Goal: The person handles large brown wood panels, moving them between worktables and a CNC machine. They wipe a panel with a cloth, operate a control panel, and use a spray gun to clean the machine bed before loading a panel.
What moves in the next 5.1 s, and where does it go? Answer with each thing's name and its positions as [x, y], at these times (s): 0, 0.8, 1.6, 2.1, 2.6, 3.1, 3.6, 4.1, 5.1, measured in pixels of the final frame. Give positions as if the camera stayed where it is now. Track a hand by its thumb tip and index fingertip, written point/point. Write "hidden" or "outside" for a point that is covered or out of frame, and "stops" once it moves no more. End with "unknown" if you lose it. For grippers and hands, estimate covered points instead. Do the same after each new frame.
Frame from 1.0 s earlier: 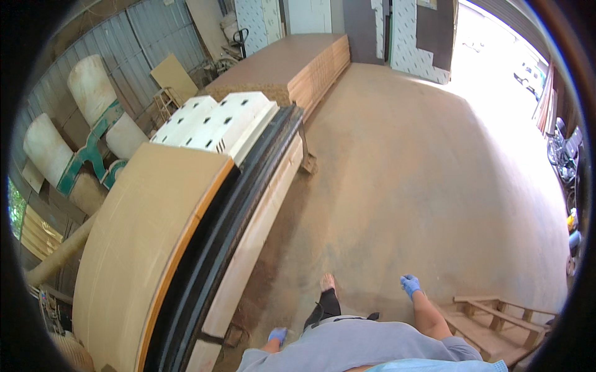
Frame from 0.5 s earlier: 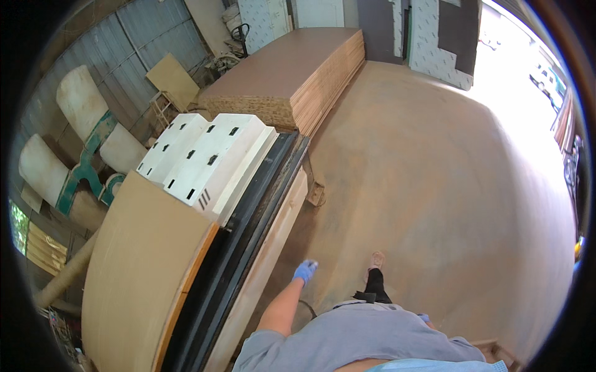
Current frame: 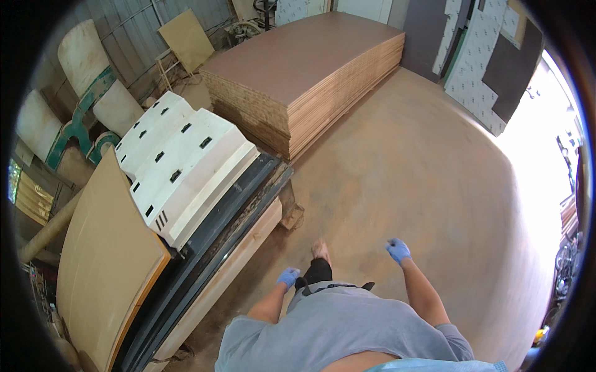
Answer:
large brown wood panel: [309, 51] [309, 51] [282, 49] [285, 49] [294, 57] [298, 62] [289, 67] [283, 78] [349, 48]
left hand: [300, 272]/[298, 274] [307, 135]/[300, 137] [288, 110]/[279, 104] [266, 106]/[264, 117] [290, 109]/[290, 120] [306, 120]/[305, 131] [281, 127]/[283, 132] [243, 200]/[235, 208] [355, 82]/[345, 78]
right hand: [385, 247]/[389, 242] [317, 126]/[313, 116] [291, 105]/[283, 102] [280, 103]/[278, 98] [333, 90]/[330, 97] [345, 90]/[336, 97] [336, 96]/[328, 105] [301, 171]/[304, 185] [421, 103]/[419, 107]

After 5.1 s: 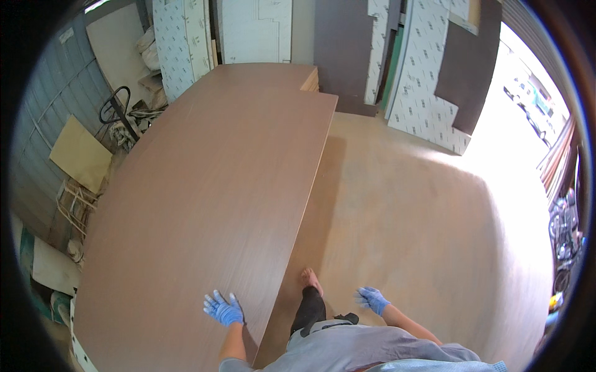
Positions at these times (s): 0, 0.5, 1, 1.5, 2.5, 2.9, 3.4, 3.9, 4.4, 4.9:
large brown wood panel: [205, 205] [196, 181] [210, 153] [207, 165] [173, 263] [146, 326] outside hidden hidden hidden
left hand: [232, 296]/[215, 292] [226, 274]/[210, 281] [280, 229]/[281, 246] [297, 191]/[297, 192] [265, 267]/[272, 287] [239, 301]/[246, 311] outside outside unknown
right hand: [360, 287]/[358, 288] [326, 164]/[329, 167] [315, 103]/[320, 98] [305, 95]/[310, 101] [283, 129]/[286, 141] [238, 178]/[243, 192] [215, 274]/[220, 274] outside/[185, 368] outside unknown

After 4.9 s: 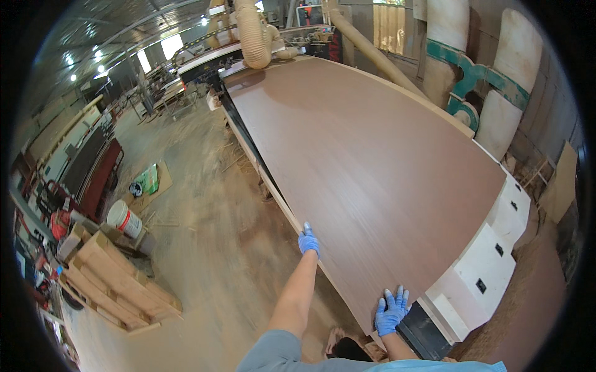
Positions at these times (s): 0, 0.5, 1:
large brown wood panel: [359, 153] [332, 120] [312, 109]
left hand: [307, 222]/[305, 230] [298, 177]/[297, 184] [310, 169]/[301, 173]
right hand: [381, 302]/[386, 294] [364, 228]/[369, 222] [381, 216]/[391, 215]

